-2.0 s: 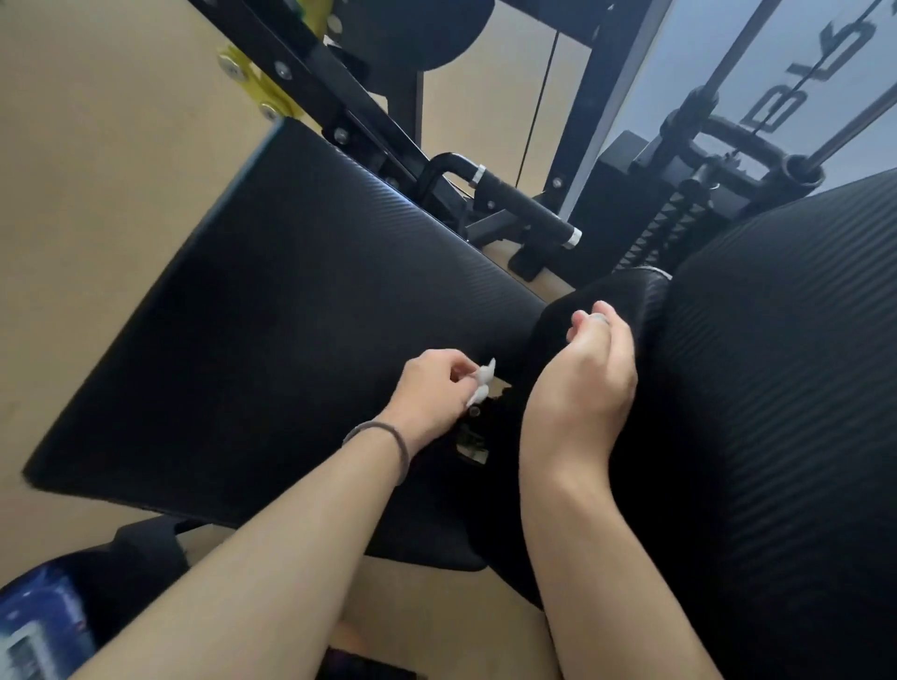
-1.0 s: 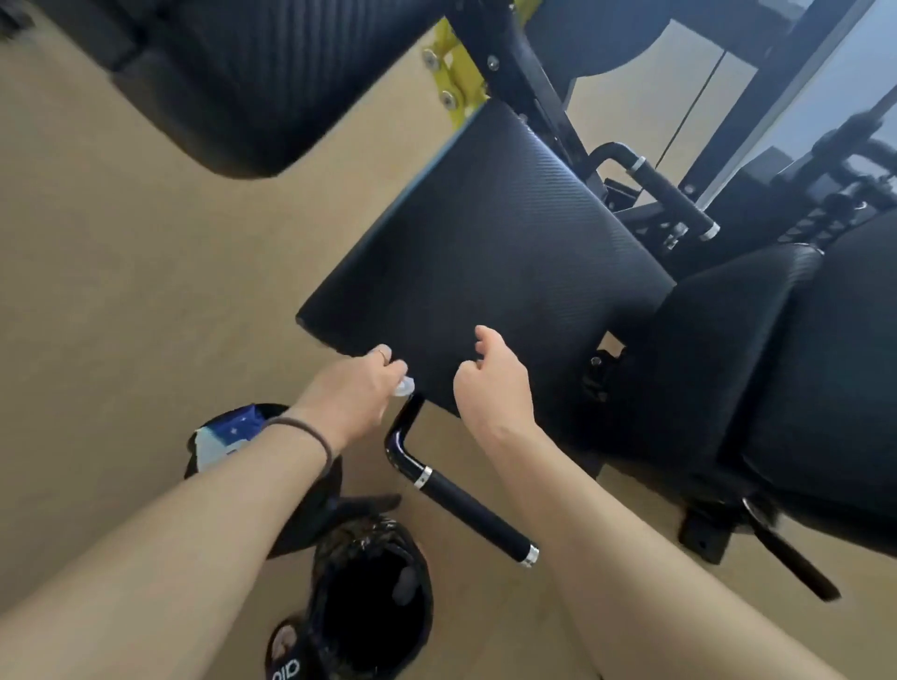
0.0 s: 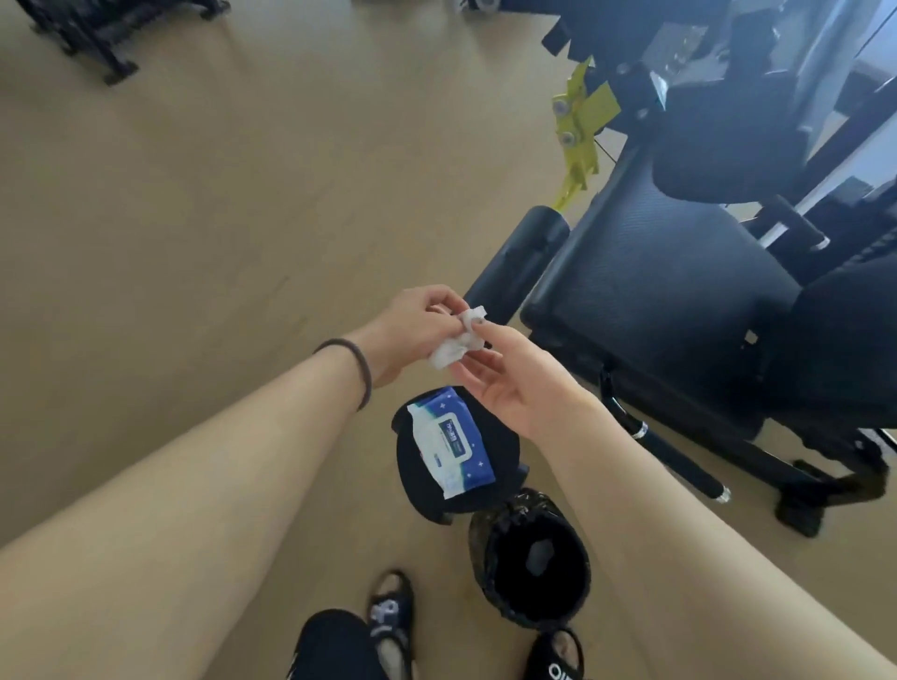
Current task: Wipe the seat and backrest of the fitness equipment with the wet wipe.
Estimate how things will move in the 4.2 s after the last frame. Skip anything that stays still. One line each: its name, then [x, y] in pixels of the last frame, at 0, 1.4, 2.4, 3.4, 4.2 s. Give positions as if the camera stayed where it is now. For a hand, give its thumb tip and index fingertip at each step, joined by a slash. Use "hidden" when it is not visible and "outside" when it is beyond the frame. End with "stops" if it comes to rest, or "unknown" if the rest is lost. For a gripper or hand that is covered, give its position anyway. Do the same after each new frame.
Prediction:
white wet wipe: [461, 338] [476, 236] [502, 244] [488, 279] [506, 283]
left hand: [463, 332]/[472, 323] [449, 225]/[458, 227] [491, 248]/[504, 246] [487, 262]/[498, 253] [493, 268]/[501, 255]
right hand: [472, 323]/[459, 326] [480, 233]/[483, 232] [502, 243]/[504, 248] [487, 277]/[489, 281] [504, 282]/[506, 287]

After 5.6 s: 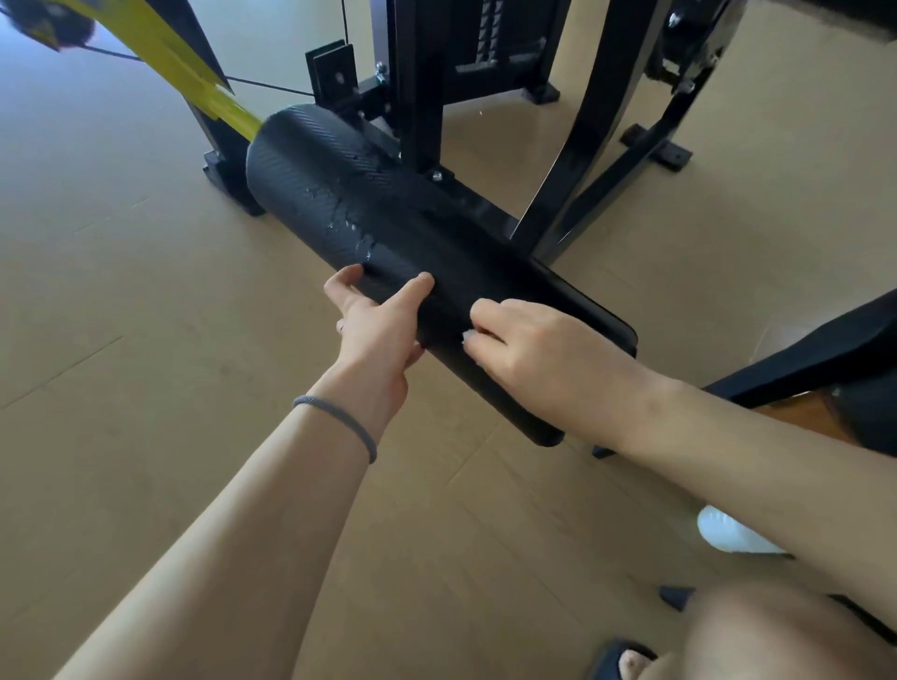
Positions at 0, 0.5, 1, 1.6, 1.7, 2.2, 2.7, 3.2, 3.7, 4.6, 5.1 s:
white wet wipe: [468, 336] [453, 324] hidden hidden hidden hidden hidden [330, 224] [339, 196] [355, 150] [331, 151]
left hand: [427, 274]/[368, 266] [365, 293]/[345, 281] [340, 296]/[354, 290] [306, 297]/[348, 287] [306, 301]/[349, 293] [262, 303]/[310, 304] [273, 293]/[318, 290] [306, 261]/[333, 262] [303, 257]/[333, 254] [366, 226]/[359, 242] [359, 262]/[342, 264]
right hand: [510, 347]/[498, 352] [485, 330]/[480, 337] [385, 250]/[375, 245] [379, 249]/[370, 259] [417, 276]/[414, 294] [366, 296]/[395, 313] [345, 314]/[351, 315] [339, 219]/[350, 222] [360, 240]/[352, 249] [343, 144]/[356, 156] [323, 146]/[338, 157]

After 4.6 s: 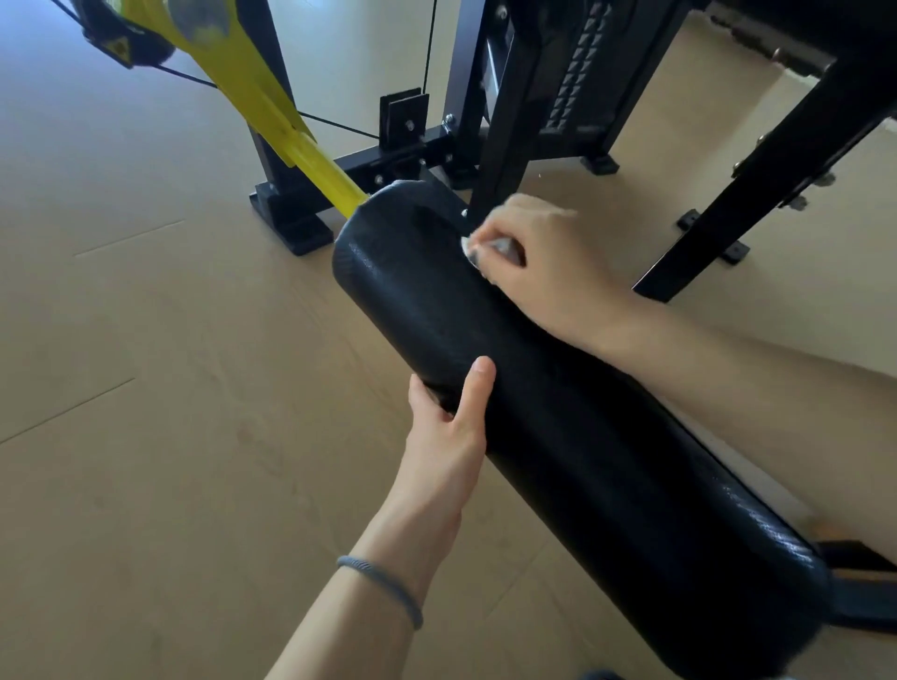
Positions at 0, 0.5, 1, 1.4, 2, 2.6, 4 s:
white wet wipe: [479, 251] [451, 250] [512, 317] [569, 379] [480, 363] [568, 325] [540, 279]
left hand: [487, 352]/[454, 348] [467, 391]/[424, 365] [483, 347]/[417, 334] [480, 369]/[454, 359] [441, 394]/[443, 376] [449, 371]/[454, 373] [535, 392]/[429, 343]
right hand: [468, 243]/[476, 256] [445, 244]/[456, 256] [353, 184]/[351, 189] [566, 379]/[565, 389] [490, 364]/[496, 372] [559, 313]/[557, 325] [540, 274]/[548, 294]

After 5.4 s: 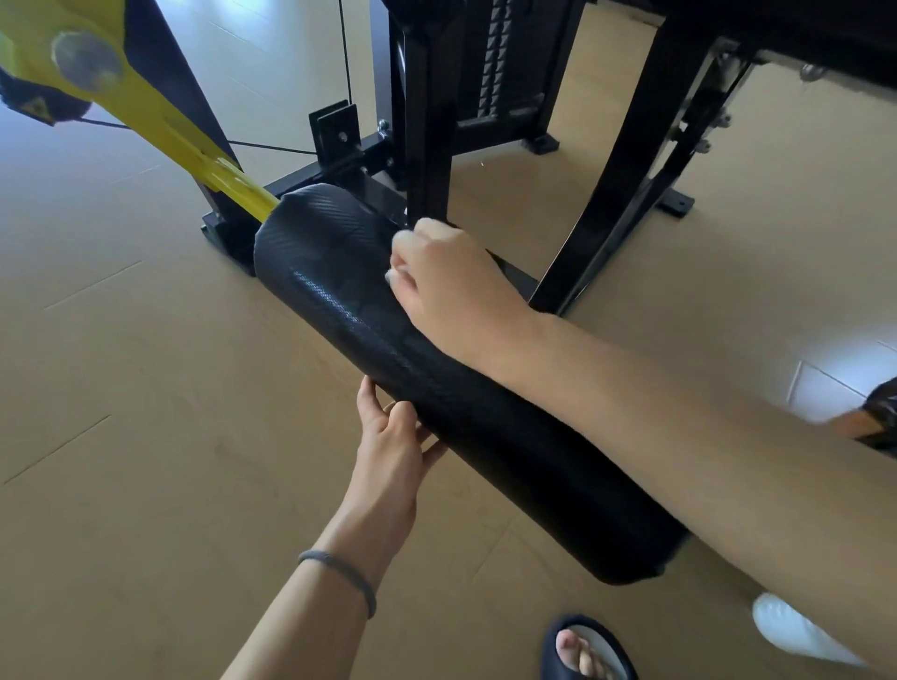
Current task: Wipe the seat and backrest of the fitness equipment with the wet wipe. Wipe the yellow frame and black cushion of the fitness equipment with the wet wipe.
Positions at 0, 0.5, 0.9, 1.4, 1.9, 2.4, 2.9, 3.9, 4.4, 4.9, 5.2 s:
white wet wipe: [391, 276] [486, 354] [582, 432] [70, 354] hidden hidden hidden hidden hidden hidden hidden
left hand: [411, 407]/[378, 357] [409, 406]/[371, 363] [403, 389]/[363, 349] [3, 355]/[43, 325] unknown
right hand: [394, 263]/[404, 267] [435, 344]/[419, 347] [568, 418]/[570, 426] [58, 334]/[44, 340] unknown

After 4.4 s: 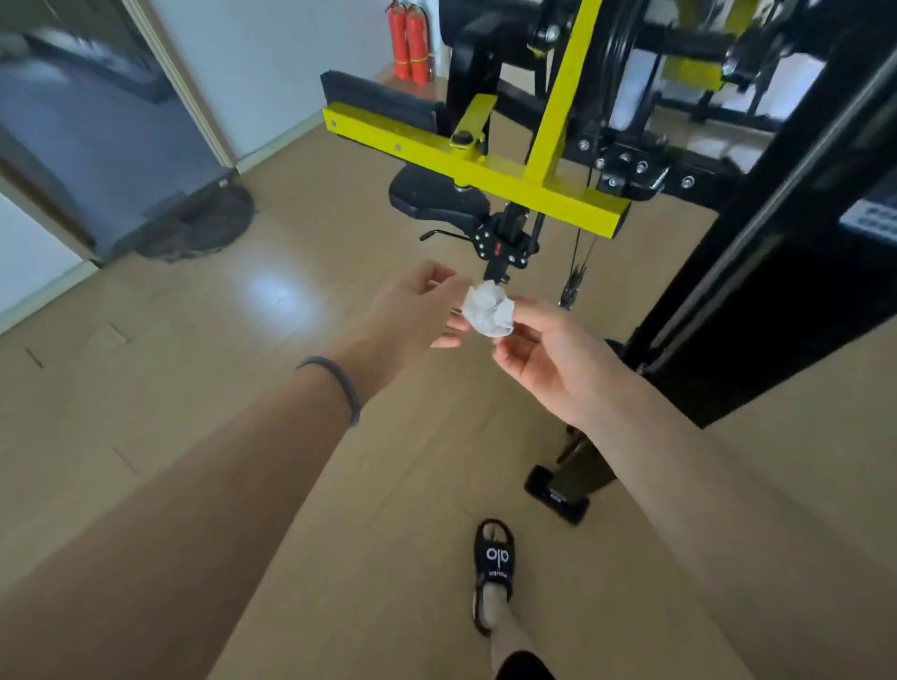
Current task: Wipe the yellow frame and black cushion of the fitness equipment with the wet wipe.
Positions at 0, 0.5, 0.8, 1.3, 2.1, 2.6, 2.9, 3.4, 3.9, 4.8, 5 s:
white wet wipe: [488, 308] [424, 167] [420, 138] [446, 123] [345, 97] [370, 107] [386, 114] [388, 112] [412, 118] [428, 77] [419, 87]
left hand: [463, 279]/[465, 289] [396, 151]/[408, 149] [359, 122]/[367, 123] [390, 94]/[392, 92] [345, 72]/[355, 67] [343, 65]/[358, 72] [340, 59]/[357, 71] [341, 64]/[358, 78] [343, 65]/[359, 81] [372, 70]/[381, 78] [367, 62]/[376, 72]
right hand: [494, 311]/[483, 304] [431, 164]/[431, 157] [428, 130]/[430, 128] [438, 133]/[445, 127] [337, 99]/[340, 102] [336, 99]/[338, 101] [379, 117]/[382, 119] [382, 117]/[386, 116] [406, 122]/[409, 123] [424, 80]/[430, 78] [414, 90]/[420, 91]

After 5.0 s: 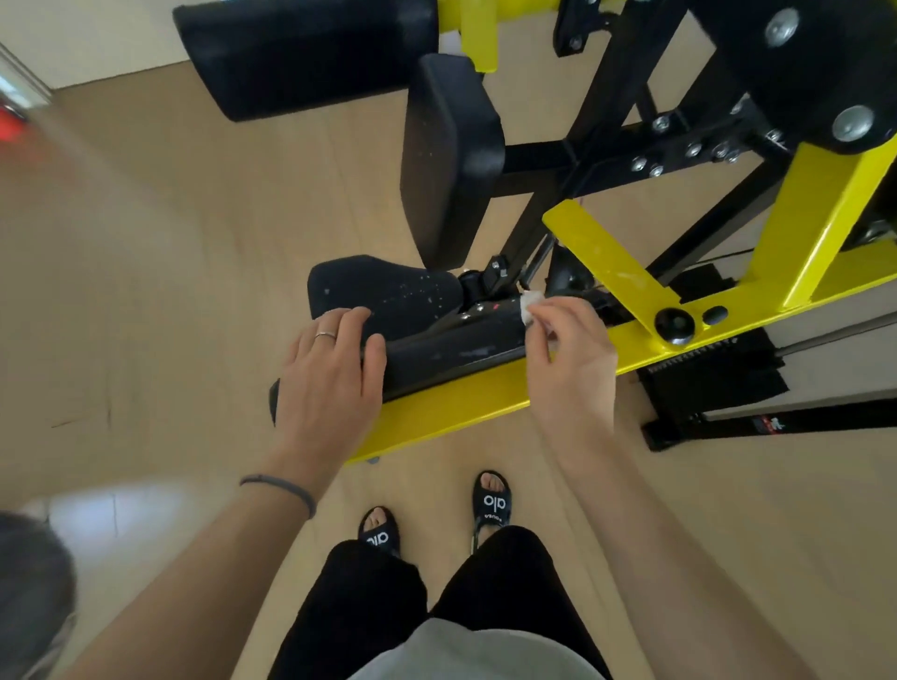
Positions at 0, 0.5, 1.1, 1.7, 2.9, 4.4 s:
white wet wipe: [531, 306] [412, 337] [397, 336] [367, 346] [326, 373] [576, 235]
left hand: [372, 338]/[364, 322] [263, 344]/[311, 379] [258, 332]/[296, 367] [251, 333]/[293, 352] [278, 325]/[294, 358] [554, 273]/[541, 285]
right hand: [538, 321]/[531, 309] [418, 358]/[419, 343] [409, 345]/[415, 336] [366, 339]/[367, 354] [317, 370]/[327, 381] [585, 238]/[585, 245]

